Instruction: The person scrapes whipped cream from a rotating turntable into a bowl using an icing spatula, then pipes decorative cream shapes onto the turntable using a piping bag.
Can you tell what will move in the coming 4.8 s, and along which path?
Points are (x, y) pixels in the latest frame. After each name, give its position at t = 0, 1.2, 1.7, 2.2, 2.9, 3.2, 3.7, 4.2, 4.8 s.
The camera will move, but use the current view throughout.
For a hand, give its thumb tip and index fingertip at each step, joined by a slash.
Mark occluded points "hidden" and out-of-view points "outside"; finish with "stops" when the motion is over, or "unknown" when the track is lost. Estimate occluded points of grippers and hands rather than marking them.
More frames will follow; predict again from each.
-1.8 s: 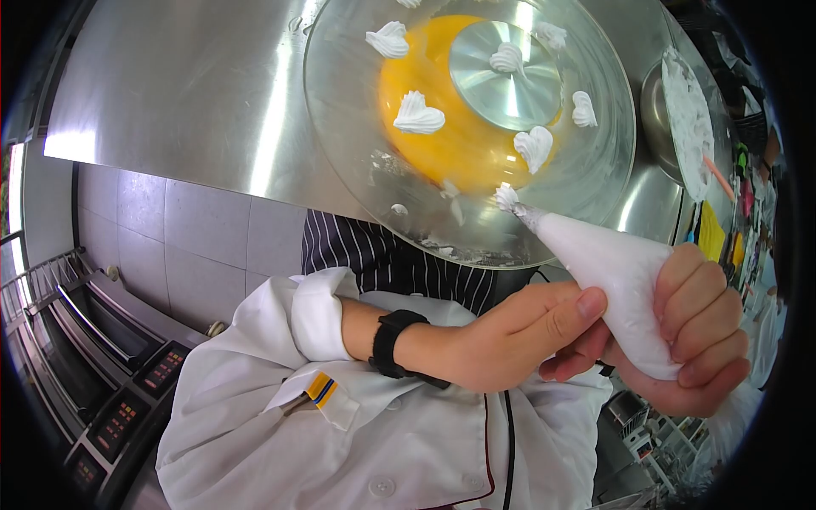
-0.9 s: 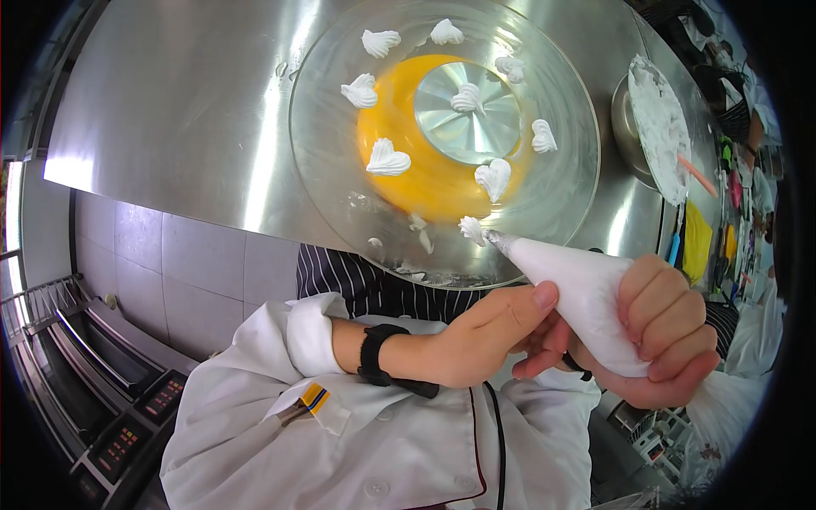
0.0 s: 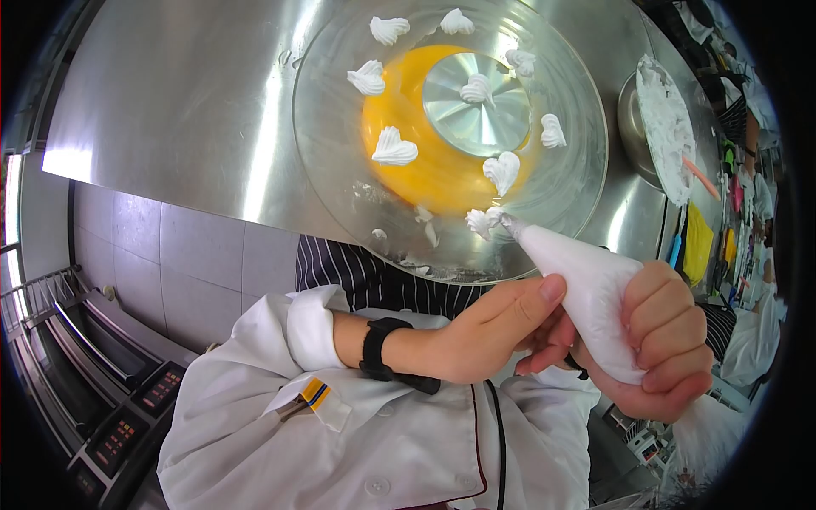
white piping bag: (597, 291) (608, 316) (632, 313) (623, 304) (618, 300) (610, 296) (600, 284) stops
left hand: (542, 275)/(566, 334) (552, 376)/(537, 391) (449, 285)/(479, 270) (446, 280)/(473, 270) (495, 331)/(497, 346) (569, 296)/(553, 357) (559, 284)/(556, 352) stops
right hand: (694, 393)/(650, 373) (734, 337)/(687, 366) (734, 346)/(692, 362) (731, 342)/(687, 359) (731, 354)/(683, 364) (723, 363)/(668, 371) unknown

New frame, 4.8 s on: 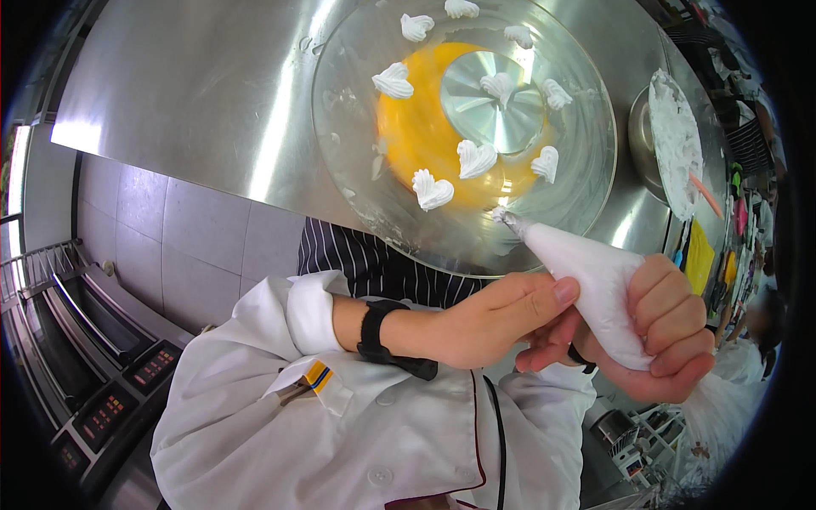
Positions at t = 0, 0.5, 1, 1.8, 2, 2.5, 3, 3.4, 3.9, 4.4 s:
white piping bag: (602, 282) (601, 283) (602, 288) (610, 287) (612, 284) (615, 280) (611, 283) (603, 291) (630, 302) (627, 303)
left hand: (562, 279)/(556, 345) (564, 279)/(556, 346) (566, 286)/(554, 352) (570, 274)/(563, 345) (569, 272)/(562, 343) (570, 267)/(566, 340) (569, 272)/(562, 346) (568, 286)/(551, 355) (512, 280)/(528, 299) (474, 276)/(498, 270)
right hand: (704, 364)/(656, 360) (703, 365)/(656, 361) (703, 368)/(655, 366) (716, 360)/(665, 365) (713, 359)/(665, 360) (708, 366)/(659, 365) (707, 364)/(659, 368) (717, 341)/(665, 359) (729, 339)/(689, 360) (729, 341)/(689, 361)

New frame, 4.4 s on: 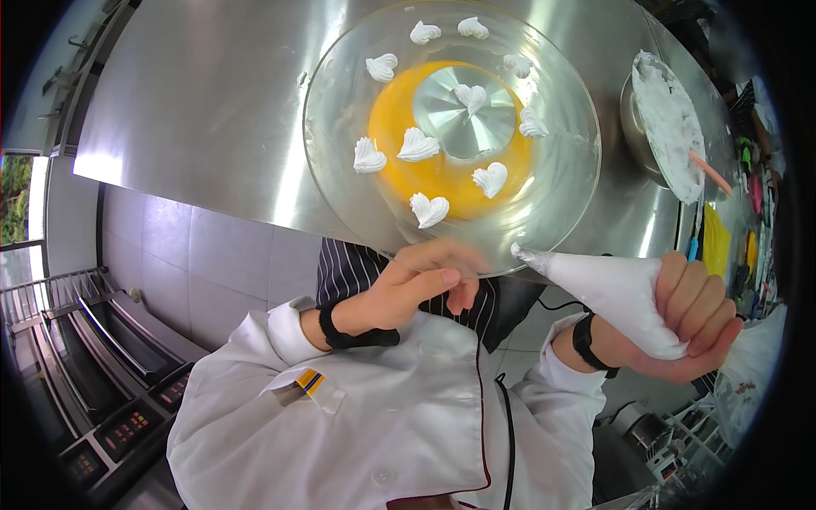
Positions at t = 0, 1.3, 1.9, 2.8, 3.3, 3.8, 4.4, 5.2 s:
white piping bag: (616, 291) (610, 292) (608, 295) (593, 294) (581, 278) (577, 276) stops
left hand: (458, 276)/(484, 270) (449, 277)/(453, 293) (477, 329)/(473, 348) (552, 300)/(551, 360) (540, 274)/(549, 342) unknown
right hand: (736, 318)/(691, 346) (733, 334)/(685, 358) (734, 341)/(682, 362) (712, 361)/(657, 369) (701, 337)/(650, 347) (697, 340)/(643, 348) (701, 341)/(643, 346) unknown

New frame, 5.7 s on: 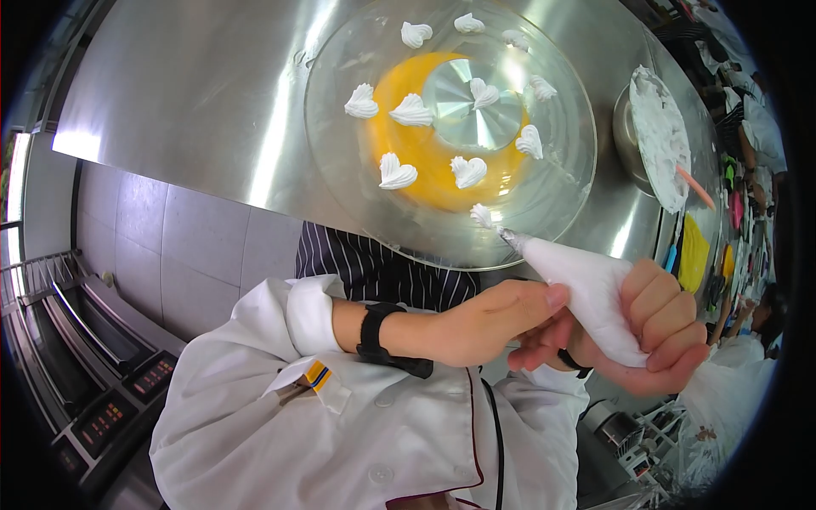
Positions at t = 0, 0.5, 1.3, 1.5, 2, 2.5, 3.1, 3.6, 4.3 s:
white piping bag: (594, 286) (587, 275) (588, 268) (587, 269) (582, 276) (608, 299) (598, 295) (588, 281) (569, 271)
left hand: (555, 283)/(552, 344) (548, 270)/(549, 336) (548, 265)/(550, 331) (548, 265)/(550, 331) (545, 276)/(542, 341) (476, 269)/(503, 250) (413, 251)/(451, 226) (486, 337)/(485, 341) (539, 269)/(536, 347)
right hand: (701, 350)/(652, 356) (698, 339)/(648, 345) (693, 338)/(646, 341) (695, 337)/(645, 339) (701, 316)/(651, 335) (718, 324)/(678, 348) (711, 317)/(670, 341) (711, 326)/(662, 346) (693, 339)/(639, 346)

